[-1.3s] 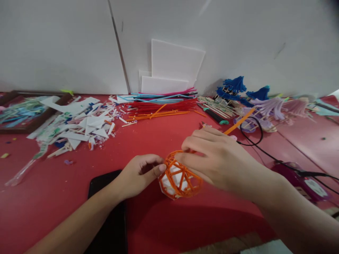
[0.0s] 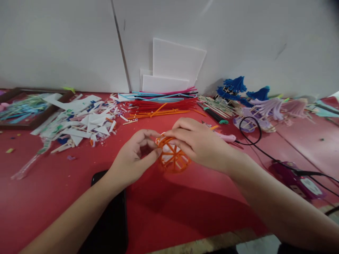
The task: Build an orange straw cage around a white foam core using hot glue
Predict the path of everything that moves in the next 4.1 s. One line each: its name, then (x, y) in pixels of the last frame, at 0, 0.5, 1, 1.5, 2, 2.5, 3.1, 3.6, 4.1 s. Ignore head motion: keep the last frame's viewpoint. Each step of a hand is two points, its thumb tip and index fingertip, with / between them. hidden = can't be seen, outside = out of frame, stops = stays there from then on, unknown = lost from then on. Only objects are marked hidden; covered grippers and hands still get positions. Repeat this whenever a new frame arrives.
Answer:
orange cage with white foam core: (174, 154) (180, 149) (177, 147) (177, 143) (171, 137) (170, 136) (167, 145) (169, 146) (170, 147)
pink hot glue gun: (221, 136) (221, 136) (221, 136) (221, 136) (221, 136) (221, 136) (242, 120) (205, 166) (202, 165)
left hand: (163, 150)/(160, 139) (173, 146)/(174, 147) (168, 150)/(167, 154) (169, 146)/(170, 142) (164, 148)/(163, 139) (154, 151)/(158, 144) (155, 151)/(151, 145) (158, 155)/(151, 153) (157, 157)/(146, 157)
right hand: (174, 138)/(167, 141) (178, 136)/(171, 140) (182, 131)/(181, 132) (181, 137)/(179, 140) (178, 155)/(174, 157) (233, 120)/(226, 113) (227, 130)/(228, 131) (200, 165)/(196, 157) (201, 165)/(198, 162)

